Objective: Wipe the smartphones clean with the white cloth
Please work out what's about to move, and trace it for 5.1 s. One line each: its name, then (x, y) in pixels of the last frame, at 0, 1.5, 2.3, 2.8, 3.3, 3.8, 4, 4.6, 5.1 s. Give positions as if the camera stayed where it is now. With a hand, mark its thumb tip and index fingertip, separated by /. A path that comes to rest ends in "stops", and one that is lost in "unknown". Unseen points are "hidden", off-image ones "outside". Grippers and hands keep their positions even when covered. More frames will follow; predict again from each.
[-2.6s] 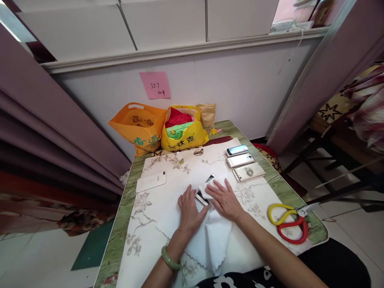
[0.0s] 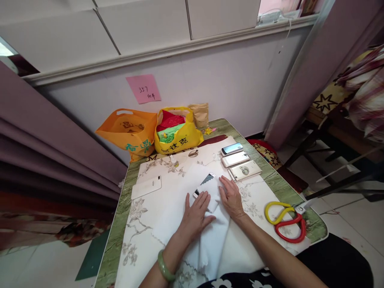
white cloth: (209, 224) (208, 224) (209, 223) (208, 219) (208, 220) (207, 224) (208, 223) (207, 226) (199, 218)
white smartphone with black screen: (205, 186) (205, 186) (205, 186) (205, 186) (207, 186) (210, 197) (210, 197) (202, 195) (202, 195)
left hand: (214, 218)/(213, 197) (210, 217)/(210, 199) (213, 214)/(214, 195) (220, 202)/(220, 187) (206, 200)/(202, 185) (204, 209)/(219, 195) (213, 210)/(226, 197) (197, 206)/(197, 192) (223, 219)/(220, 202)
right hand: (221, 188)/(219, 178) (218, 191)/(217, 190) (220, 187)/(219, 182) (223, 186)/(223, 178) (225, 186)/(223, 184) (231, 186)/(227, 179) (232, 185)/(228, 177) (212, 194)/(208, 186) (228, 186)/(224, 187)

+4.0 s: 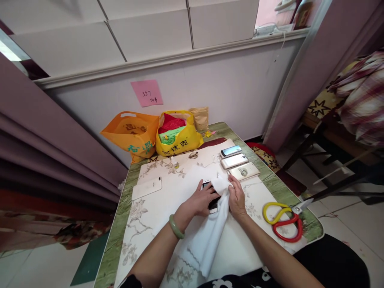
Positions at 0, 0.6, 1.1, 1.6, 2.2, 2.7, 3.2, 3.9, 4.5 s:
white cloth: (208, 222) (207, 225) (199, 217) (208, 225) (207, 228) (207, 229) (208, 233) (206, 231) (209, 232)
left hand: (213, 210)/(226, 197) (197, 205)/(198, 191) (222, 218)/(220, 202) (218, 218)/(219, 208) (214, 199)/(206, 186) (216, 202)/(206, 187) (217, 205)/(207, 188) (214, 200)/(204, 184) (220, 207)/(210, 190)
right hand: (232, 186)/(228, 178) (212, 194)/(209, 187) (227, 186)/(224, 187) (226, 188)/(219, 185) stops

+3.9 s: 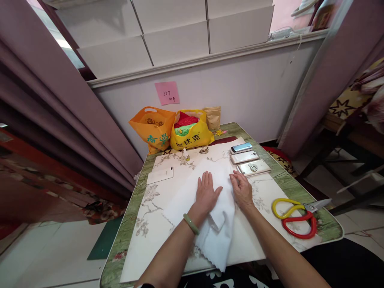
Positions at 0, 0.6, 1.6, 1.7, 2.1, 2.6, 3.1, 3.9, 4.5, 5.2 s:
left hand: (221, 189)/(212, 174) (227, 196)/(217, 179) (225, 192)/(220, 179) (226, 192)/(219, 178) (223, 190)/(216, 177) (221, 190)/(212, 177) (217, 189)/(211, 177) (236, 206)/(232, 190) (233, 201)/(231, 186) (230, 200)/(223, 184)

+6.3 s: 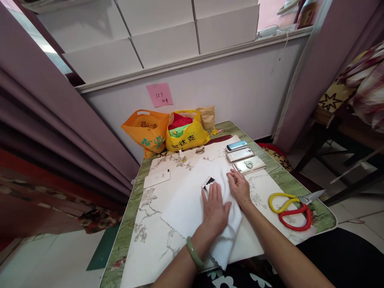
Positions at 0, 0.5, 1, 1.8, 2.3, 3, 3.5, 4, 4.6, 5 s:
white cloth: (210, 214) (210, 214) (210, 214) (214, 215) (213, 214) (211, 215) (212, 217) (212, 216) (210, 215) (218, 225)
left hand: (228, 203)/(220, 186) (230, 203)/(224, 186) (234, 202)/(229, 186) (215, 189)/(214, 178) (213, 187)/(209, 176) (226, 201)/(222, 186) (223, 198)/(218, 183) (226, 200)/(221, 184) (232, 202)/(228, 186) (223, 192)/(225, 184)
right hand: (229, 175)/(227, 175) (229, 175)/(227, 175) (231, 174)/(229, 173) (239, 172)/(233, 170) (238, 172)/(233, 170) (236, 173)/(232, 171) (236, 173)/(231, 171) (236, 173)/(232, 171) (236, 173)/(232, 171) (242, 174)/(237, 171)

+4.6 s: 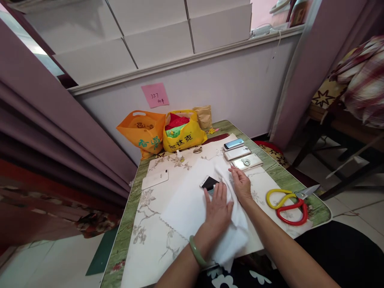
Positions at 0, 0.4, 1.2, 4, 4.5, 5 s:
white cloth: (209, 214) (217, 224) (206, 220) (206, 214) stops
left hand: (230, 200)/(226, 184) (221, 191)/(223, 183) (204, 192)/(209, 175) unknown
right hand: (234, 171)/(229, 170) (239, 173)/(234, 170) (223, 195)/(221, 192) (212, 177)/(212, 180) (209, 181)/(209, 183) (209, 190)/(208, 192)

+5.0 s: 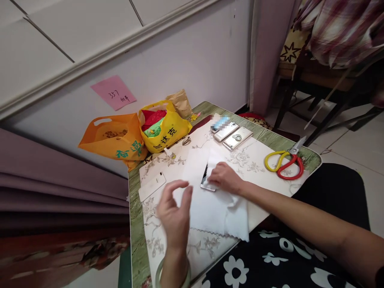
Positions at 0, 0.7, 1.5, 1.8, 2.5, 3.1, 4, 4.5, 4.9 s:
white cloth: (214, 202) (216, 203) (216, 197) (219, 196) (219, 193) (217, 193) (215, 197) stops
white smartphone with black screen: (208, 178) (206, 184) (207, 171) (208, 170) (209, 169) (207, 169) stops
right hand: (211, 178)/(211, 180) (204, 184)/(208, 182) (213, 159)/(217, 161) (216, 153)/(219, 155) (219, 154)/(223, 157) (219, 159)/(219, 160) (209, 172)/(209, 174) (207, 165)/(208, 166) (205, 171)/(206, 172)

